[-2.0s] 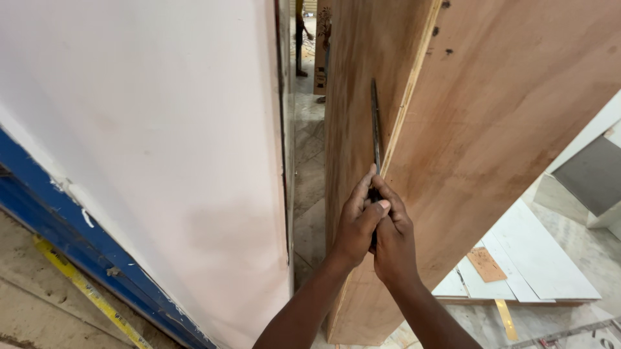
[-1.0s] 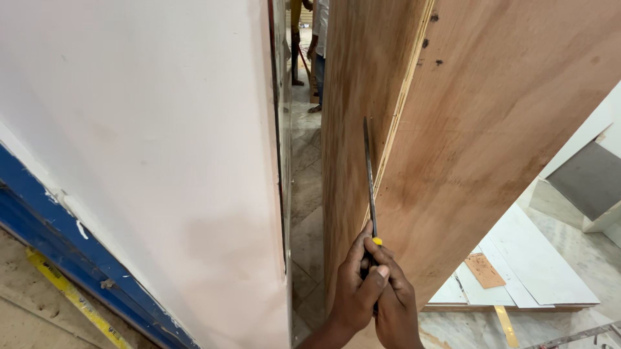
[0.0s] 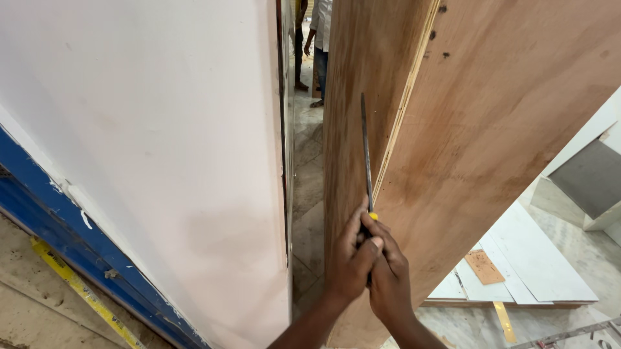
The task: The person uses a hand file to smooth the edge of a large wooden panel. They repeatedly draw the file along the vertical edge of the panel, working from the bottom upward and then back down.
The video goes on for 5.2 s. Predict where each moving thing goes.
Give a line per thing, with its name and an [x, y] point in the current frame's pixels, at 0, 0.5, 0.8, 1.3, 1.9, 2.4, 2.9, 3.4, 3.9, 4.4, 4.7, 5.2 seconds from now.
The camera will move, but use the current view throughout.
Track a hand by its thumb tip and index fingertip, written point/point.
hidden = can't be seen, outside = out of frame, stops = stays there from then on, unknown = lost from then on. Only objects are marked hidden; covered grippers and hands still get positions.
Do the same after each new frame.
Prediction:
metal hand file with black and yellow handle: [370, 189] [384, 164] [380, 191] [380, 192] [358, 171] [392, 237] [453, 229] [456, 223] [454, 137] [416, 192] [401, 260] [385, 291]
left hand: [376, 243]/[364, 201] [389, 210]/[378, 171] [390, 243]/[378, 202] [390, 246]/[380, 204] [364, 204]/[354, 174] [402, 275]/[395, 269] [406, 197]/[374, 167] [408, 187]/[390, 169] [497, 173]/[481, 136] [444, 220]/[426, 190] [413, 287]/[399, 253] [401, 308]/[382, 272]
right hand: [375, 244]/[366, 218] [386, 214]/[377, 189] [388, 246]/[378, 221] [389, 248]/[378, 224] [366, 213]/[354, 198] [392, 291]/[395, 273] [450, 273]/[445, 269] [466, 256]/[464, 256] [469, 186]/[452, 187] [441, 223]/[439, 222] [425, 283]/[427, 281] [393, 335]/[387, 296]

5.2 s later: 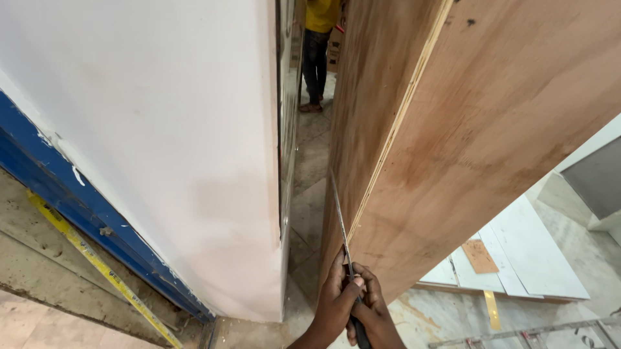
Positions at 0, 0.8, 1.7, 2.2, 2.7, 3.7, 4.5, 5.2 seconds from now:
metal hand file with black and yellow handle: [349, 262] [372, 225] [364, 181] [361, 169] [364, 143] [358, 153] [367, 172] [367, 164]
left hand: [360, 278]/[349, 242] [377, 257]/[370, 213] [371, 264]/[353, 204] [365, 245]/[350, 190] [375, 213]/[355, 159] [368, 218]/[349, 172] [381, 253]/[359, 193] [379, 242]/[357, 186]
right hand: [351, 303]/[353, 267] [371, 268]/[371, 237] [366, 224]/[364, 190] [362, 218]/[360, 184] [371, 182]/[364, 155] [360, 188]/[355, 163] [375, 216]/[369, 188] [374, 206]/[365, 180]

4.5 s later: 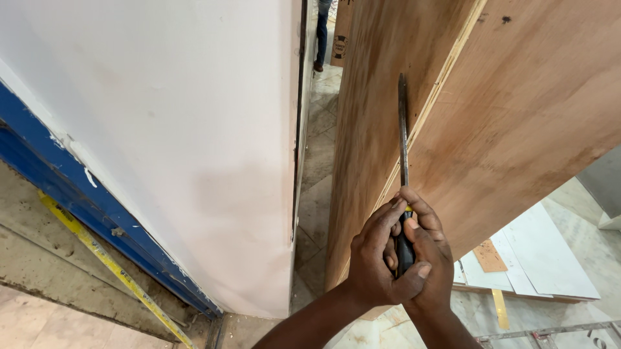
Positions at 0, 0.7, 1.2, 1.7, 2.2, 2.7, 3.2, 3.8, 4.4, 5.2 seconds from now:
metal hand file with black and yellow handle: [405, 178] [404, 170] [441, 182] [470, 275] outside outside [546, 306] [553, 278] [515, 268] [519, 298]
left hand: [424, 262]/[398, 200] [421, 251]/[394, 192] [446, 257]/[432, 202] [495, 299]/[489, 283] outside outside [494, 260]/[482, 263] [485, 258]/[475, 266] [525, 304]/[513, 301] [533, 336]/[531, 342]
right hand: [414, 223]/[404, 194] [412, 213]/[400, 186] [435, 226]/[438, 189] [481, 329]/[503, 302] outside outside [552, 317]/[540, 322] [563, 287]/[554, 292] [524, 281]/[512, 273] [522, 296]/[509, 275]

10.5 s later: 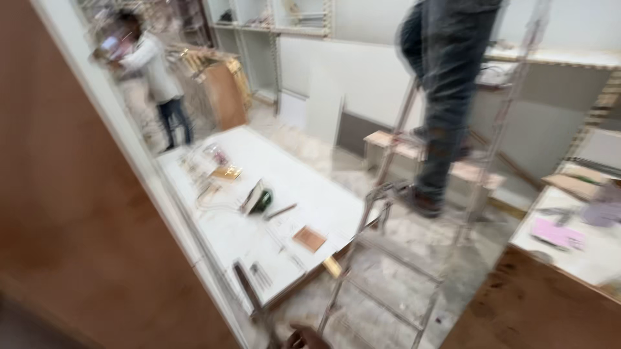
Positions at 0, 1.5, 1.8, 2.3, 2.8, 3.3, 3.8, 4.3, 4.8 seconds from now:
metal hand file with black and yellow handle: [264, 320] [24, 227] outside [26, 197] outside [63, 210] [24, 196] [43, 232] [31, 230]
left hand: [289, 310]/[289, 304] outside outside outside outside outside outside outside outside
right hand: outside/[295, 322] [97, 248]/[111, 234] [83, 198]/[101, 186] [106, 215]/[118, 202] [63, 154]/[82, 143] [128, 224]/[136, 210] [101, 222]/[111, 208] [99, 258]/[115, 247] [88, 267]/[106, 257]

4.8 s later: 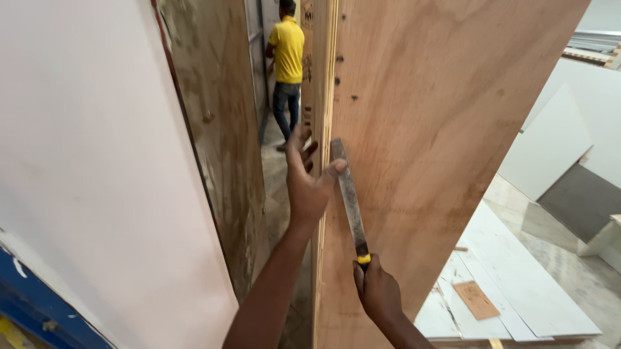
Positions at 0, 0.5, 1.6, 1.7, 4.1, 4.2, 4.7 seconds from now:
metal hand file with black and yellow handle: [356, 227] [364, 223] [400, 19] [385, 61] outside outside outside
left hand: [343, 164]/[298, 132] [335, 167]/[308, 140] outside outside unknown
right hand: [355, 268]/[367, 265] [374, 257]/[385, 240] [413, 73]/[412, 37] [405, 112]/[400, 80] [393, 4]/outside [397, 12]/outside [329, 78]/[351, 26]

